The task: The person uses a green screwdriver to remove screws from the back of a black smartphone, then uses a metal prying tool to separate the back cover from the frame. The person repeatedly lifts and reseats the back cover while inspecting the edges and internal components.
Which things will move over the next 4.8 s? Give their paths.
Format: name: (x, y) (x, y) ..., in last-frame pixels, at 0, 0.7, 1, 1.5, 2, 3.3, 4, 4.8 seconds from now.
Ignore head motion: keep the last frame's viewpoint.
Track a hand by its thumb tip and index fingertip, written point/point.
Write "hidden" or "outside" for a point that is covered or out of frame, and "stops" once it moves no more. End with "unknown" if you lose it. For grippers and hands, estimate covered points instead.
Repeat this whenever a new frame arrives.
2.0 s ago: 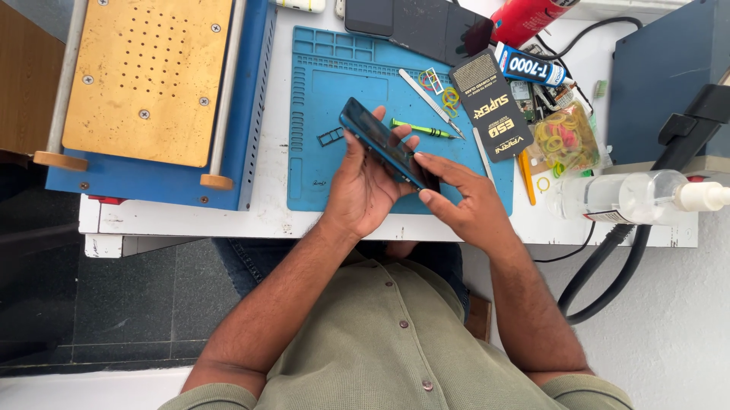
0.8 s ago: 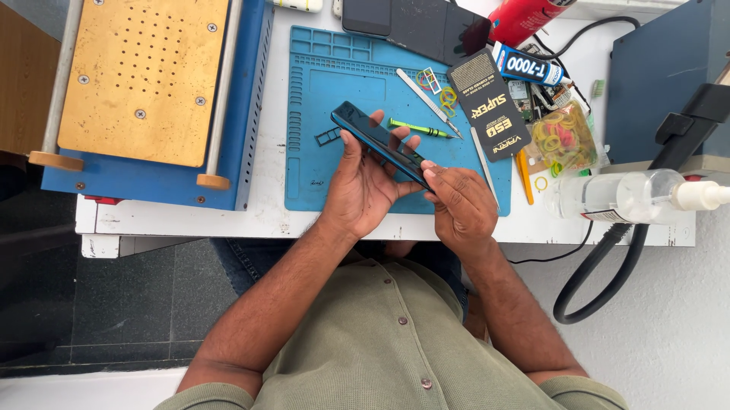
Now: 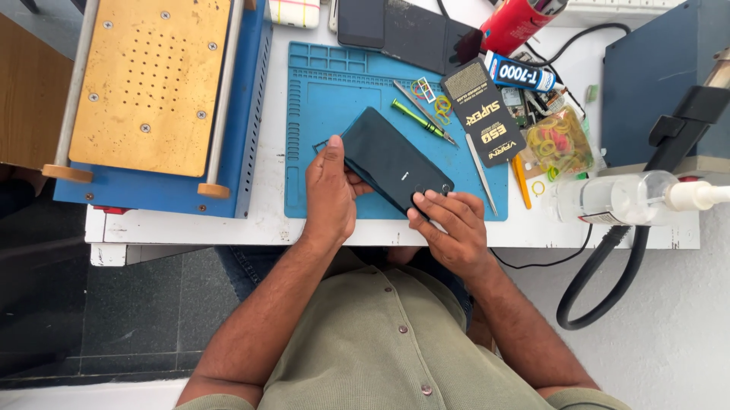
black smartphone with blue frame: (396, 163) (408, 173) (403, 180) (409, 196) (404, 195) (393, 192) (405, 194) (407, 193)
left hand: (333, 140)/(364, 148) (356, 154)/(365, 136) (349, 158)/(362, 161) (396, 201)/(380, 194) (390, 198)/(372, 196) (389, 202)/(374, 195) (378, 193)/(378, 194) (377, 194)/(378, 196)
right hand: (411, 220)/(407, 212) (459, 177)/(450, 159) (448, 186)/(441, 169) (442, 198)/(439, 192) (473, 196)/(442, 187) (401, 194)/(411, 187) (438, 202)/(430, 179) (463, 198)/(447, 183)

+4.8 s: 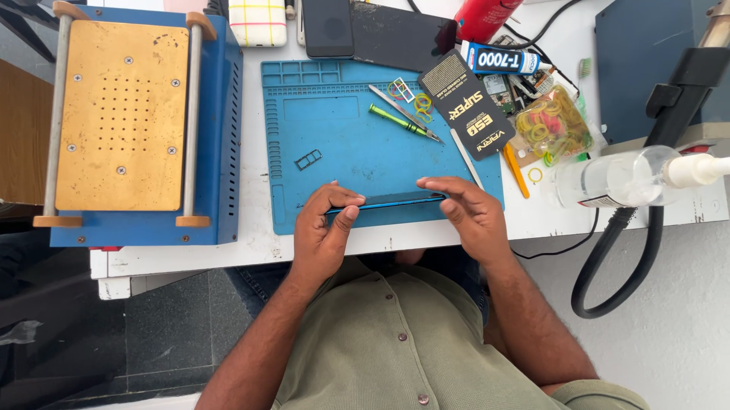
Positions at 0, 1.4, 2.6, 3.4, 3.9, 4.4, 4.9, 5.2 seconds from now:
black smartphone with blue frame: (388, 200) (406, 190) (390, 213) (391, 218) (387, 212) (377, 212) (377, 211) (382, 206)
left hand: (356, 206)/(360, 206) (338, 213)/(356, 200) (318, 217)/(347, 195) (362, 235)/(364, 216) (362, 226)/(367, 215) (360, 222)/(366, 214) (356, 217)/(365, 206) (358, 215)/(365, 202)
right hand: (445, 199)/(429, 185) (461, 192)/(445, 182) (434, 220)/(430, 200) (429, 225)/(422, 207) (419, 224)/(427, 188) (390, 213)/(383, 216) (387, 220)/(386, 205) (403, 213)/(394, 192)

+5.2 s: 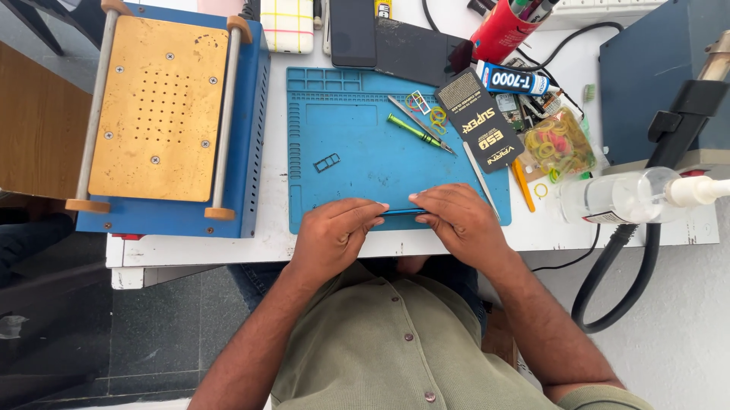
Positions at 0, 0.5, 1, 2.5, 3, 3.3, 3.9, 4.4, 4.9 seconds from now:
black smartphone with blue frame: (400, 211) (400, 209) (416, 204) (403, 295) (407, 336) (396, 333) (417, 315) (410, 206) (414, 206)
left hand: (378, 218)/(385, 205) (366, 215)/(387, 206) (397, 204)/(408, 190) (382, 311)/(385, 281) (406, 347)/(406, 328) (408, 342)/(400, 333) (404, 322)/(398, 315) (401, 218)/(397, 201) (399, 217)/(396, 203)
right hand: (419, 219)/(412, 198) (424, 206)/(412, 196) (423, 203)/(413, 184) (432, 308)/(425, 293) (420, 350)/(421, 326) (417, 344)/(424, 334) (422, 331)/(423, 311) (429, 215)/(426, 201) (427, 216)/(424, 201)

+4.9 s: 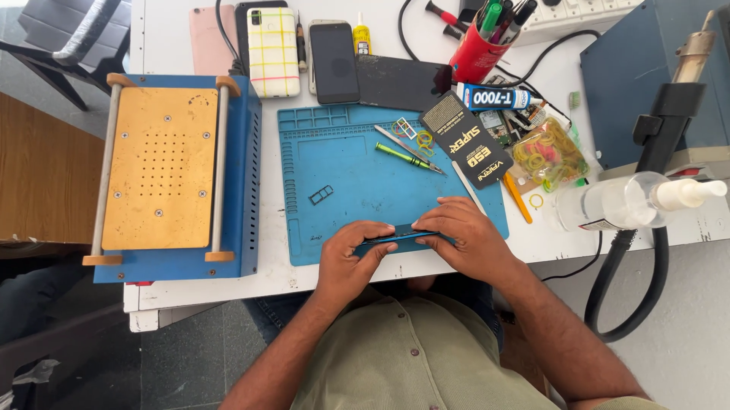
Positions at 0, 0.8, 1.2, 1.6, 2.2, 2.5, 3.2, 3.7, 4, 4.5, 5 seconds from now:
flat silver metal prying tool: (469, 189) (469, 189) (469, 189) (468, 189) (506, 185) (458, 201) (445, 199) (429, 196) (422, 191) (399, 188) (426, 227)
right hand: (421, 242)/(417, 228) (420, 244)/(414, 229) (472, 199)/(476, 191) (482, 210)/(486, 202) (496, 203)/(504, 173) (441, 227)/(449, 203) (433, 229)/(434, 209) (428, 223)/(429, 216) (424, 226)/(426, 215) (410, 221)/(409, 210) (427, 243)/(420, 240)

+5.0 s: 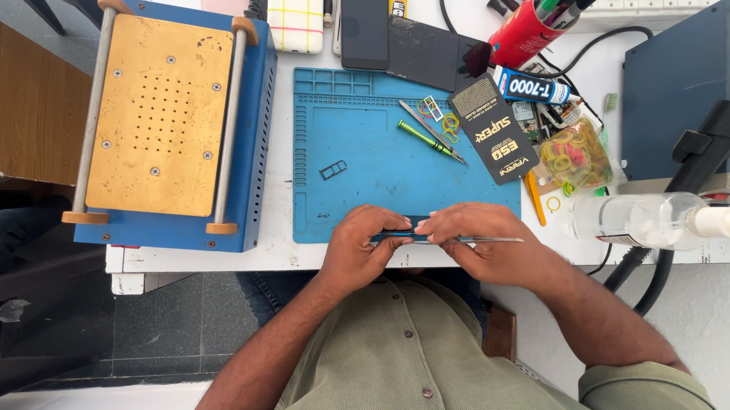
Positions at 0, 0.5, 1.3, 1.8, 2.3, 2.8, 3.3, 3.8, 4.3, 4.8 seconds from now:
black smartphone with blue frame: (417, 230) (427, 231) (422, 229) (420, 222) (416, 200) (418, 209) (389, 198) (392, 198) (396, 227) (399, 221)
flat silver metal prying tool: (473, 239) (443, 183) (432, 260) (437, 263) (440, 199) (487, 179) (480, 191) (479, 188) (479, 224) (452, 229)
left hand: (408, 239)/(404, 228) (409, 241)/(404, 231) (411, 247)/(406, 237) (414, 240)/(410, 236) (405, 206)/(395, 194) (386, 235)/(361, 151) (376, 206)/(344, 149) (378, 208)/(348, 149) (386, 210)/(407, 188) (376, 247)/(378, 214)
right hand: (442, 240)/(436, 237) (429, 214)/(428, 206) (431, 252)/(428, 231) (423, 244)/(422, 232) (438, 200)/(435, 179) (458, 192)/(444, 195) (456, 195)/(429, 198) (449, 204)/(429, 198) (444, 220)/(454, 183) (432, 221)/(434, 205)

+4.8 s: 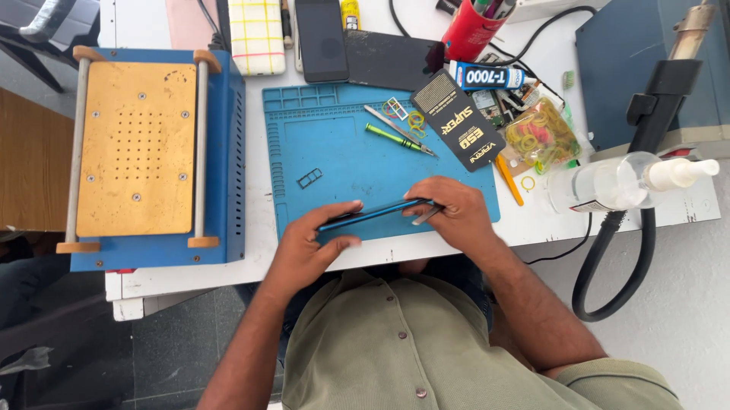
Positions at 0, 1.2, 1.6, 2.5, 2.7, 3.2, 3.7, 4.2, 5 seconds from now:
flat silver metal prying tool: (429, 214) (472, 184) (460, 178) (463, 182) (460, 182) (440, 205) (426, 230) (441, 218) (426, 238)
left hand: (356, 240)/(356, 208) (354, 225)/(355, 210) stops
right hand: (410, 209)/(408, 194) (440, 201)/(440, 187) (420, 199)/(418, 190) (437, 202)/(422, 188) (428, 197)/(416, 169) (397, 213)/(395, 197) (385, 222)/(384, 221) (398, 214)/(394, 205) (381, 217)/(379, 218)

